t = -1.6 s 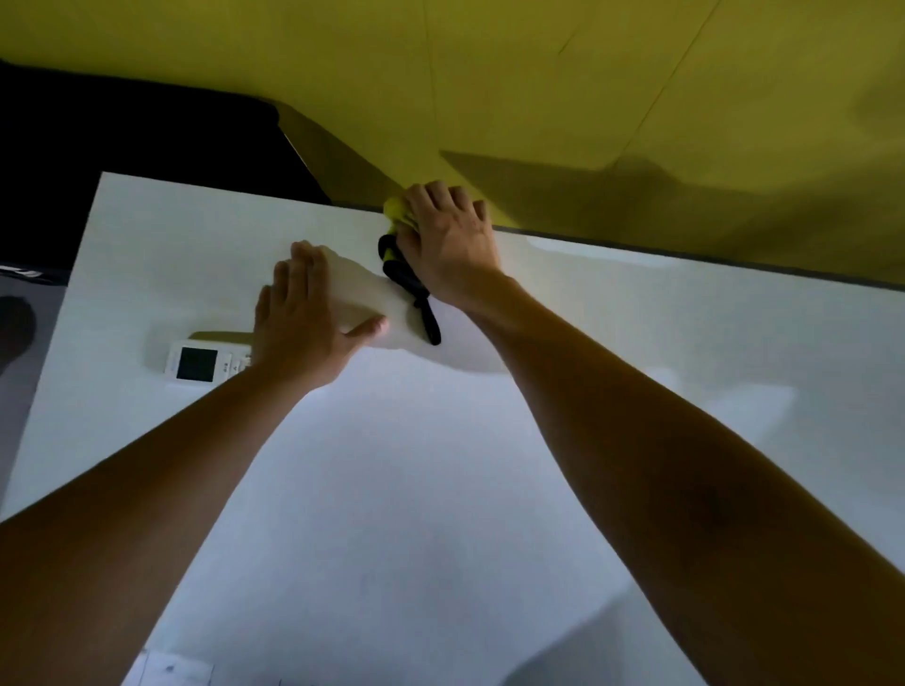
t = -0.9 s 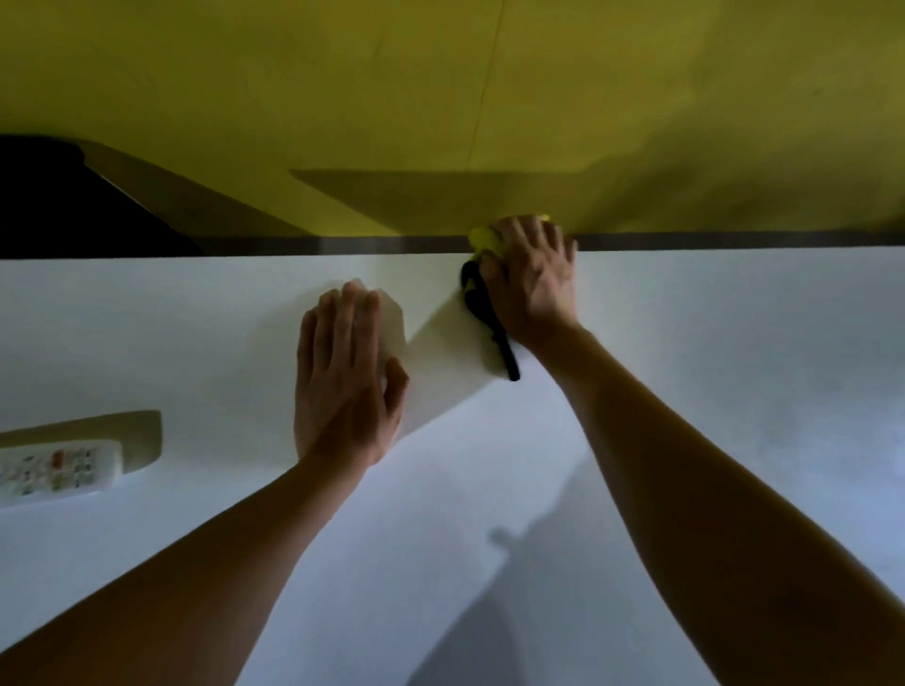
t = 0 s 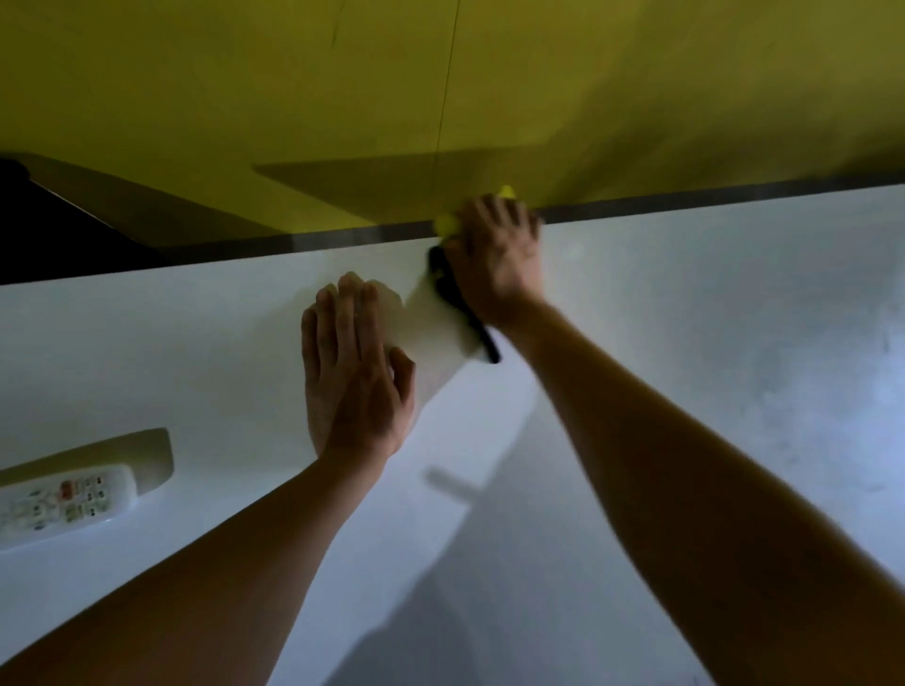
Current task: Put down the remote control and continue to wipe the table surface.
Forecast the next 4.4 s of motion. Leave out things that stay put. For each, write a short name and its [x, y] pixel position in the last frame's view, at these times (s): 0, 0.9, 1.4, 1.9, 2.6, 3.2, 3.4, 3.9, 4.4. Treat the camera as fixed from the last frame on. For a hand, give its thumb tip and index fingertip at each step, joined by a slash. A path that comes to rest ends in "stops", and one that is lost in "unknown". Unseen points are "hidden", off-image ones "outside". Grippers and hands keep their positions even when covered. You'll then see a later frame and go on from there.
yellow cloth with black trim: [465, 243] [428, 244] [575, 229] [604, 228] [760, 205] [813, 201] [825, 197] [717, 208] [867, 193]
left hand: [387, 347]/[354, 286] [390, 347]/[352, 286] [393, 348]/[370, 285] [651, 362]/[640, 314] [692, 359]/[694, 307] [690, 358]/[694, 308] [689, 357]/[693, 305] [693, 357]/[688, 308] [886, 331]/[875, 288]
right hand: [454, 241]/[463, 236] [412, 256]/[423, 244] [560, 232]/[562, 218] [601, 228]/[593, 208] [757, 200]/[744, 194] [819, 188]/[788, 191] [827, 181]/[796, 191] [710, 200]/[700, 196] [864, 182]/[853, 186]

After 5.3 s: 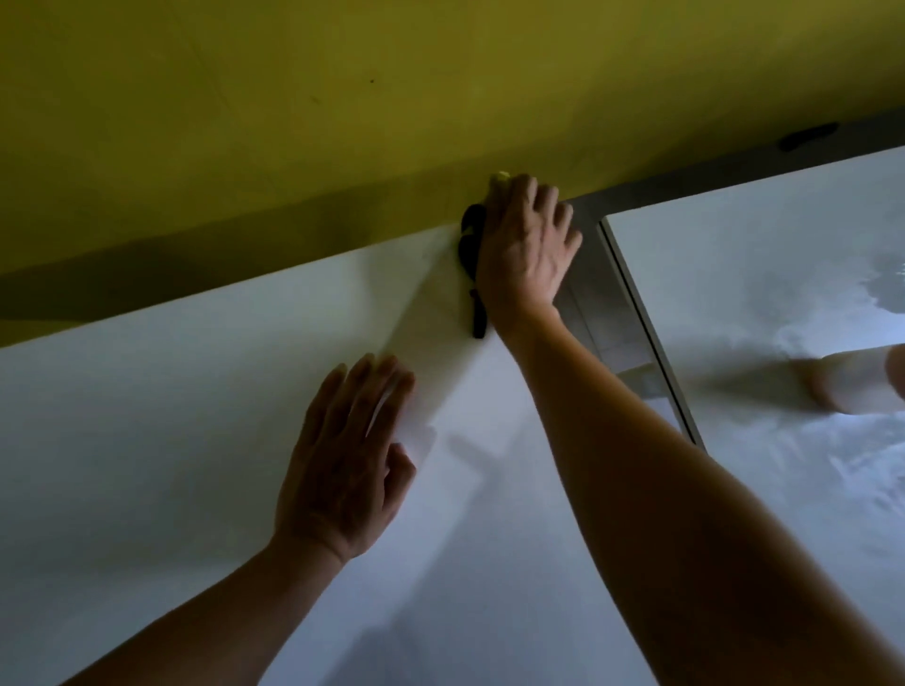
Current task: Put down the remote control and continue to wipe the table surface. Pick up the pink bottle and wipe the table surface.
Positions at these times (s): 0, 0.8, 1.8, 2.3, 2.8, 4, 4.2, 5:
yellow cloth with black trim: [498, 212] [514, 262] [570, 389] [643, 579] [641, 579] outside outside outside
left hand: [394, 434]/[401, 366] [391, 428]/[397, 363] [395, 433]/[400, 367] [397, 442]/[400, 377] [581, 596]/[572, 526] [733, 595]/[745, 526] [734, 593]/[749, 524] [832, 488]/[778, 413]
right hand: [498, 198]/[517, 193] [513, 245]/[536, 242] [566, 380]/[591, 369] [646, 573]/[663, 553] [647, 582]/[659, 553] outside outside outside

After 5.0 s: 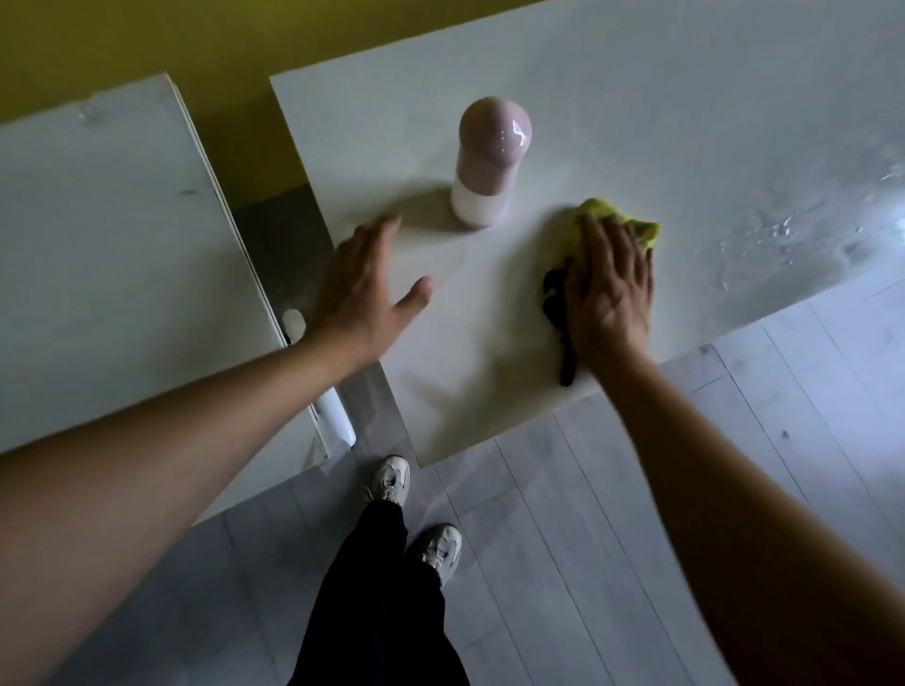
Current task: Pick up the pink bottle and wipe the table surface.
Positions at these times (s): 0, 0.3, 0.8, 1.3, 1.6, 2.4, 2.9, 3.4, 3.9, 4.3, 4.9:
yellow cloth with black trim: [605, 240] [626, 213] [371, 283] [657, 225] [425, 338] [567, 233] [627, 158] [380, 152] [334, 89] [303, 109] [521, 2]
pink and white bottle: [489, 161] [491, 149] [370, 122] [439, 161] [456, 160] [477, 236] stops
left hand: [427, 278]/[394, 224] [511, 197]/[461, 121] [405, 154]/[349, 108] [468, 193]/[419, 149] [484, 198]/[433, 153] [436, 294]/[421, 231] [419, 285]/[409, 251] [392, 291]/[370, 248] stops
right hand: [578, 271]/[597, 221] [589, 236]/[625, 185] [351, 335]/[348, 275] [623, 243]/[644, 204] [387, 390]/[402, 330] [538, 269]/[553, 220] [603, 180]/[620, 137] [395, 199]/[364, 157] [340, 126]/[311, 92] [315, 146]/[279, 121] [500, 18]/outside

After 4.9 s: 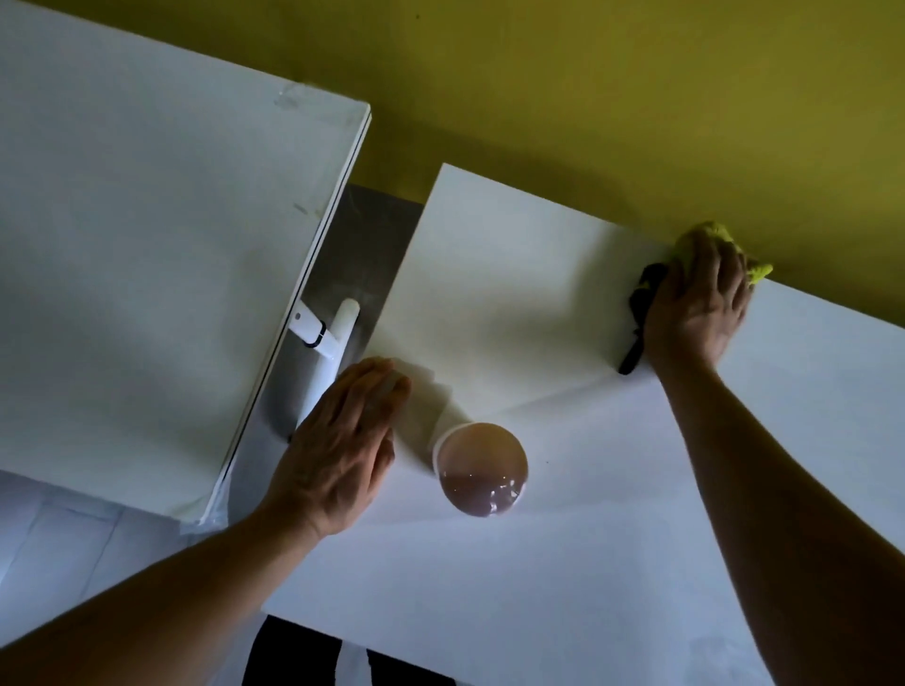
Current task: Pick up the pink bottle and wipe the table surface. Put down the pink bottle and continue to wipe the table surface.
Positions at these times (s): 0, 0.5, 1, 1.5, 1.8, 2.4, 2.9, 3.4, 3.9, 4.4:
yellow cloth with black trim: [710, 265] [560, 262] [556, 307] [744, 505] [536, 550] [687, 645] outside [708, 659] outside [736, 548]
left hand: [386, 423]/[398, 373] [387, 424]/[398, 372] [388, 430]/[399, 374] [388, 432]/[398, 381] [388, 436]/[396, 383] [491, 653]/[515, 586] [653, 607]/[666, 543] [635, 586]/[643, 525] [633, 589]/[646, 528] [628, 585]/[634, 522]
right hand: [678, 265]/[706, 240] [535, 301]/[541, 253] [524, 344]/[537, 298] [689, 510]/[725, 470] [468, 575]/[515, 527] [627, 658]/[673, 607] outside outside/[687, 640] outside [688, 577]/[717, 524]

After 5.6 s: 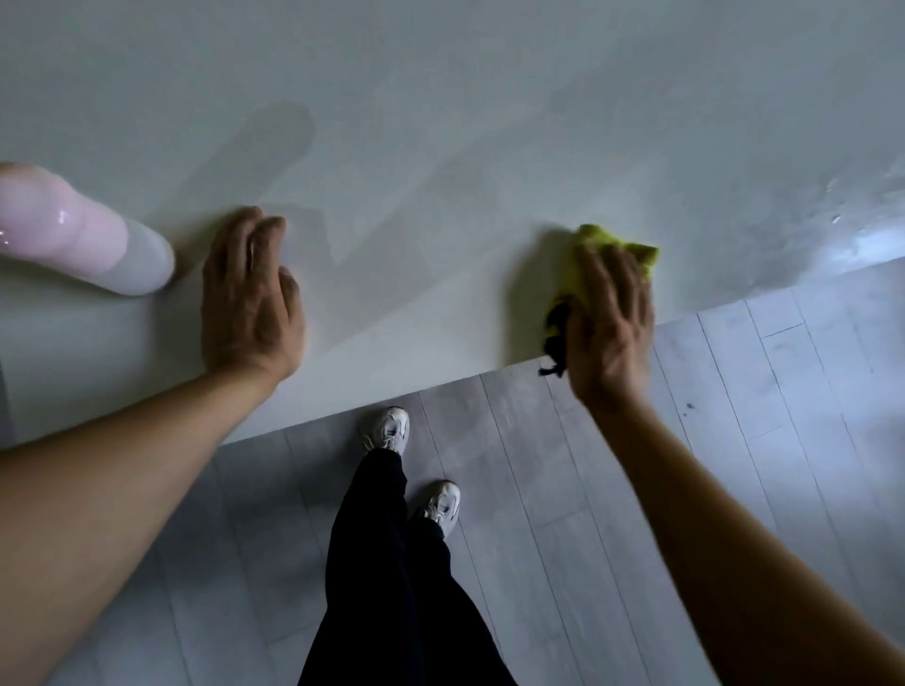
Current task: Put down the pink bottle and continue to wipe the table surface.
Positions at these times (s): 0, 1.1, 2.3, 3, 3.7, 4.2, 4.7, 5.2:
yellow cloth with black trim: [608, 265] [639, 266] [265, 107] [505, 11] outside outside outside [373, 60]
left hand: [274, 268]/[268, 220] [275, 272]/[269, 222] [271, 283]/[260, 225] [282, 131]/[251, 83] [292, 124]/[266, 72] [288, 124]/[260, 74] [288, 123]/[263, 68] [294, 129]/[271, 78]
right hand: [577, 305]/[591, 251] [601, 283]/[631, 245] [259, 165]/[239, 109] [470, 45]/[489, 0] outside [199, 1]/outside outside [353, 116]/[349, 67]

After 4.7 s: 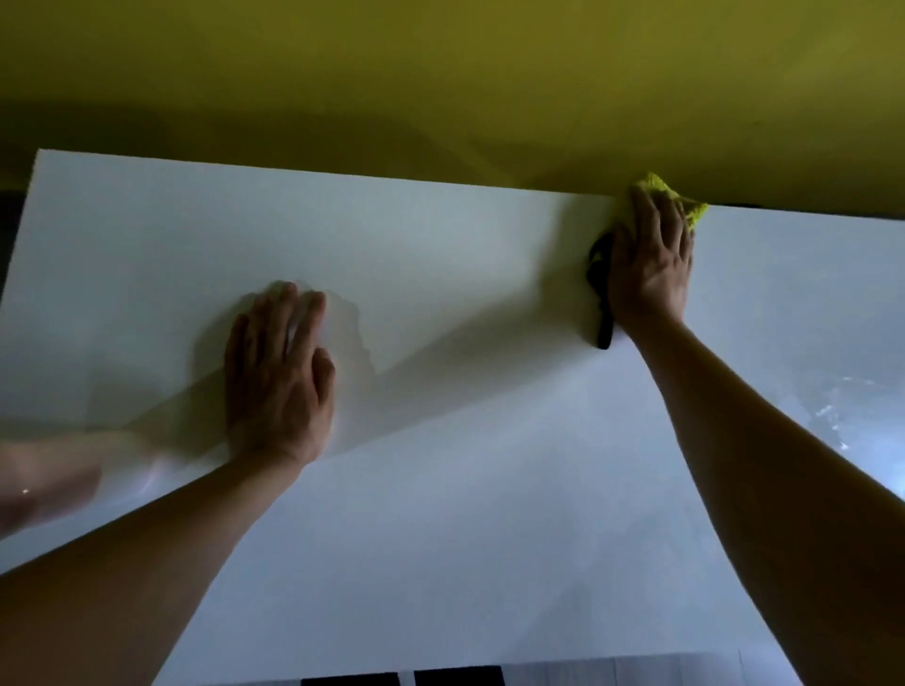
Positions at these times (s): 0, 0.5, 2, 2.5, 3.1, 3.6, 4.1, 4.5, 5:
yellow cloth with black trim: [660, 215] [414, 319] [895, 555] [843, 519] [670, 424] outside [779, 352] [838, 338] [846, 264]
left hand: [316, 349]/[309, 291] [320, 354]/[314, 300] [626, 449]/[635, 395] [622, 445]/[632, 392] [606, 433]/[594, 378] stops
right hand: [625, 231]/[643, 191] [377, 372]/[389, 314] [826, 563]/[872, 522] [789, 545]/[829, 495] [635, 472]/[646, 421] [876, 427]/outside [740, 395]/[754, 335] [783, 359]/[812, 311] [801, 283]/[826, 240]

